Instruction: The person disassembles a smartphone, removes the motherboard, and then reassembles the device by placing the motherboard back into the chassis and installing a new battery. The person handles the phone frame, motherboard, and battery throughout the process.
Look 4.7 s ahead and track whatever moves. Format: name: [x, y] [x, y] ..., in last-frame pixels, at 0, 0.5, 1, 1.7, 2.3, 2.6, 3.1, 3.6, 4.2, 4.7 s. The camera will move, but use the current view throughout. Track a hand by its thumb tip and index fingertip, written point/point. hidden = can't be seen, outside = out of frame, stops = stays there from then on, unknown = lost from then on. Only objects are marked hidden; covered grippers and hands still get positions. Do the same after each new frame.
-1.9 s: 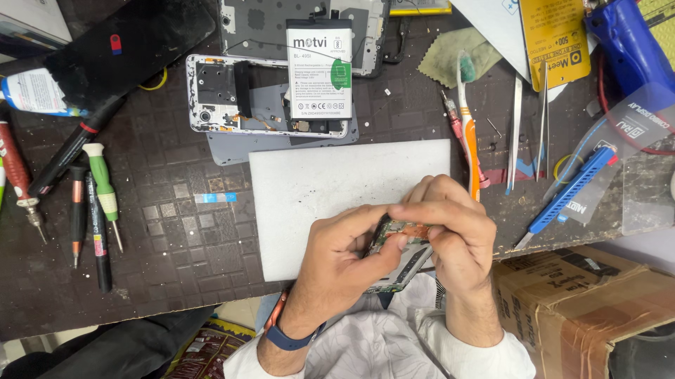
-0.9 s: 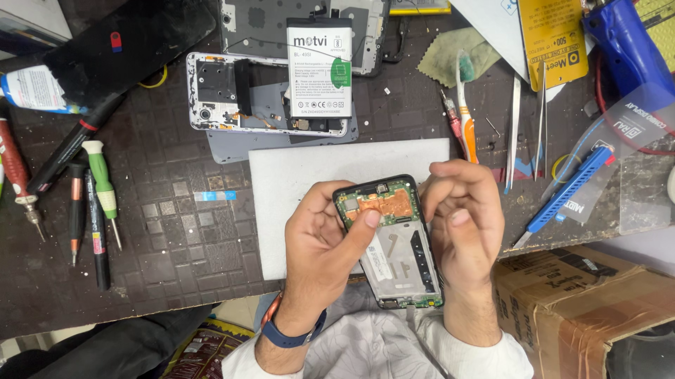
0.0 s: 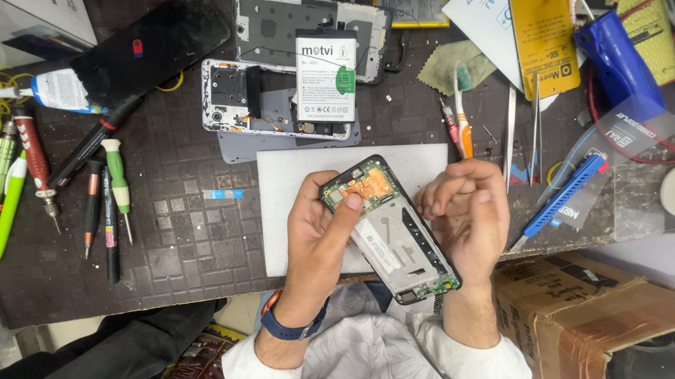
phone chassis with green motherboard and copper foil: [390, 230] [379, 234] [378, 235] [377, 212] [374, 197] [377, 191] [372, 203] [368, 213] [360, 203] [360, 203]
left hand: [354, 199]/[350, 183] [350, 195]/[347, 196] [346, 192]/[338, 210] [339, 186]/[338, 199] [339, 188]/[329, 176] [326, 197]/[324, 167] [337, 252]/[306, 199] [344, 277]/[296, 218] [362, 317]/[327, 246] [292, 275]/[274, 250]
right hand: [484, 189]/[454, 174] [469, 188]/[453, 174] [466, 191]/[452, 175] [468, 200]/[468, 182] [487, 258]/[511, 244] [496, 242]/[516, 216] [497, 238]/[517, 213] [495, 247]/[498, 228] [416, 260]/[417, 250] [423, 261]/[420, 253]

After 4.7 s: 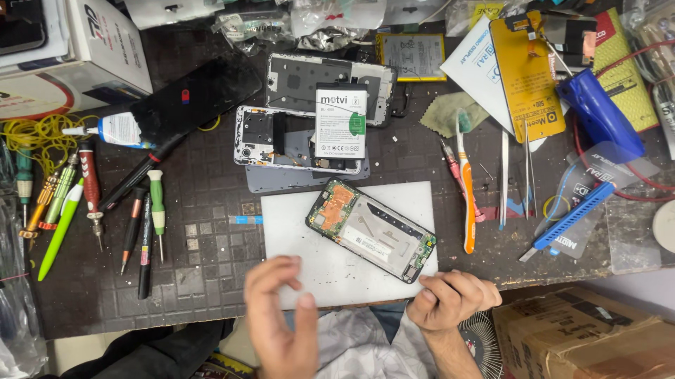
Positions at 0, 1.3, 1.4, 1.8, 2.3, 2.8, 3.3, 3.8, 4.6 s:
grey phone midframe with black patches: [330, 89] [329, 89] [330, 89] [315, 83] [293, 57] [294, 74] [282, 86] [157, 27] [167, 51]
left hand: [307, 293]/[292, 268] [312, 97]/[323, 47] [303, 89]/[318, 50] [278, 90]/[292, 72] [254, 79]/[264, 68] [273, 89]/[268, 96] [239, 73]/[245, 97] [196, 53]/[153, 30] [127, 22]/[113, 24]

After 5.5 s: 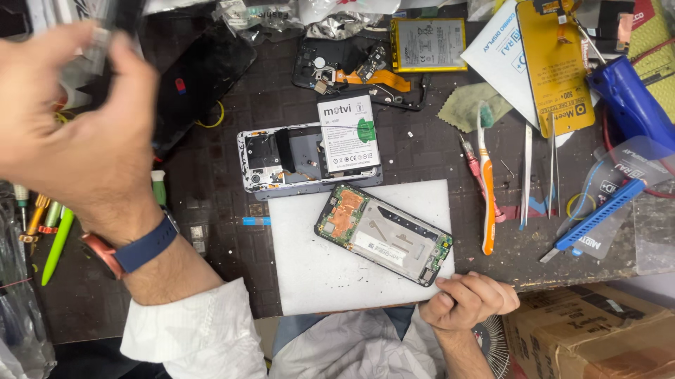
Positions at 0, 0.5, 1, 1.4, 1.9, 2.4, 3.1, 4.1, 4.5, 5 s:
grey phone midframe with black patches: [116, 37] [214, 99] [214, 108] [228, 131] [265, 232] stops
replacement phone screen with orange flex cable: hidden hidden hidden hidden hidden hidden [407, 324] [463, 317] [458, 323] [451, 274]
left hand: [105, 80]/[92, 63] [203, 121]/[191, 110] [218, 143]/[203, 88] [221, 140]/[197, 82] [31, 115]/[9, 109] unknown
right hand: [446, 294]/[443, 284] [446, 294]/[443, 284] [447, 295]/[442, 285] [446, 295]/[444, 283] [446, 295]/[443, 282] [446, 293]/[443, 281] [512, 355]/[476, 327] [464, 322]/[451, 266] [459, 318]/[452, 262] [459, 311]/[459, 255]

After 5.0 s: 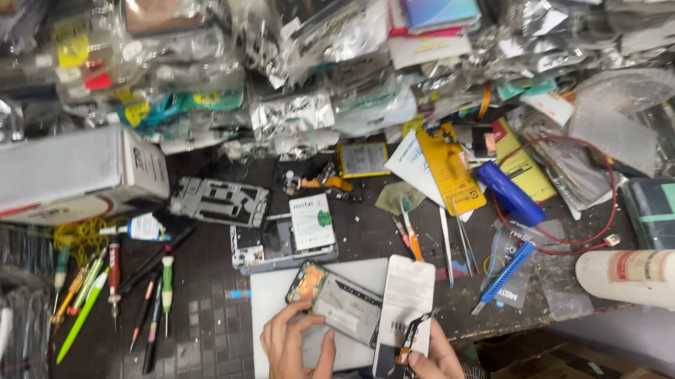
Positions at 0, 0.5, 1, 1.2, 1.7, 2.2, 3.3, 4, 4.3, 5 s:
phone chassis with green motherboard and copper foil: [337, 303] [337, 303] [356, 298] [359, 301] [355, 301] [312, 282] [288, 262] [276, 249] stops
replacement phone screen with orange flex cable: [405, 316] [413, 304] [408, 309] [409, 310] [422, 309] [424, 314] [415, 302] [409, 298] [425, 293] [403, 294]
left hand: [329, 339]/[319, 323] [333, 299]/[288, 263] [337, 303]/[306, 270] [340, 304]/[317, 274] [333, 303]/[326, 285] [274, 279]/[286, 251] [273, 264]/[291, 250] stops
right hand: [412, 346]/[412, 300] [418, 332]/[418, 293] [415, 332]/[419, 297] [416, 331]/[419, 297] [429, 337]/[424, 298] [430, 333]/[428, 300] [423, 326]/[410, 284] [391, 328]/[416, 293] [405, 320]/[430, 283] [381, 329]/[411, 293]

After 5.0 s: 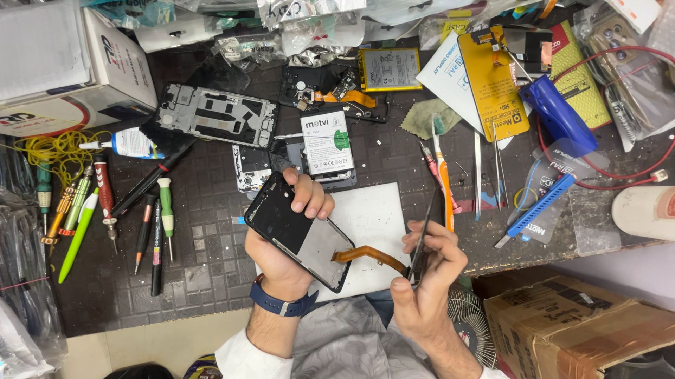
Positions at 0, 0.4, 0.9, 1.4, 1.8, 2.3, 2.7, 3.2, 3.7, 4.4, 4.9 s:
phone chassis with green motherboard and copper foil: [301, 233] [304, 235] [310, 237] [314, 236] [328, 236] [339, 238] [343, 246] [347, 247] [350, 249] stops
replacement phone screen with orange flex cable: [421, 240] [406, 243] [393, 242] [372, 243] [397, 235] [410, 242] [411, 262] [401, 267] [407, 263] [391, 264] [404, 261]
left hand: [270, 206]/[290, 185] [274, 209]/[297, 189] [255, 253]/[299, 194] [290, 265]/[302, 194] [304, 266]/[309, 193] [334, 275]/[330, 199] [351, 292]/[339, 222] [364, 289]/[342, 224] [372, 293]/[348, 222] [376, 294]/[355, 225] [375, 298]/[356, 224]
right hand: [395, 277]/[428, 238] [397, 283]/[412, 234] [387, 285]/[404, 221] [374, 282]/[387, 221] [388, 285]/[411, 209] [394, 288]/[422, 212] [388, 287]/[416, 223] [388, 286]/[416, 223] [392, 286]/[419, 213] [394, 284]/[415, 214] [391, 286]/[420, 209]

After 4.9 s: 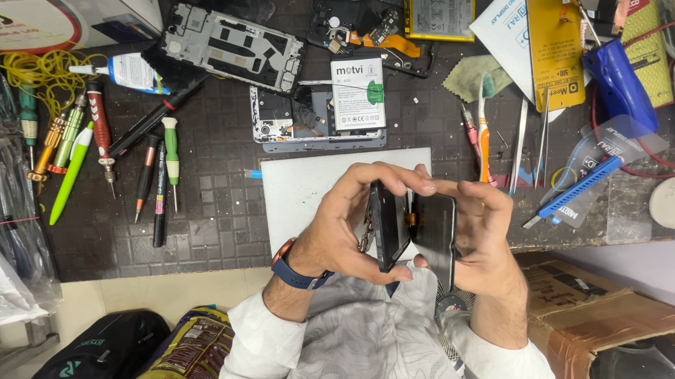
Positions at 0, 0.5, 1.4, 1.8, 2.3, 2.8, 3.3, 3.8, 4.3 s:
phone chassis with green motherboard and copper foil: [387, 226] [389, 230] [378, 205] [372, 193] [373, 194] [375, 194] stops
replacement phone screen with orange flex cable: [435, 240] [417, 246] [407, 215] [413, 171] [418, 171] [417, 176] [426, 180] [451, 181] [455, 181]
left hand: [405, 278]/[396, 196] [405, 287]/[400, 200] [400, 266]/[386, 171] [385, 215]/[354, 152] [386, 216]/[357, 146] [390, 220]/[360, 153] [390, 223]/[366, 132] [392, 229]/[372, 134] [392, 233]/[374, 141]
right hand: [415, 263]/[464, 186] [417, 259]/[453, 193] [418, 260]/[454, 170] [437, 225]/[426, 176] [437, 232]/[449, 164] [436, 231]/[436, 168] [432, 236]/[427, 161] [432, 240]/[442, 158] [430, 240]/[434, 163]

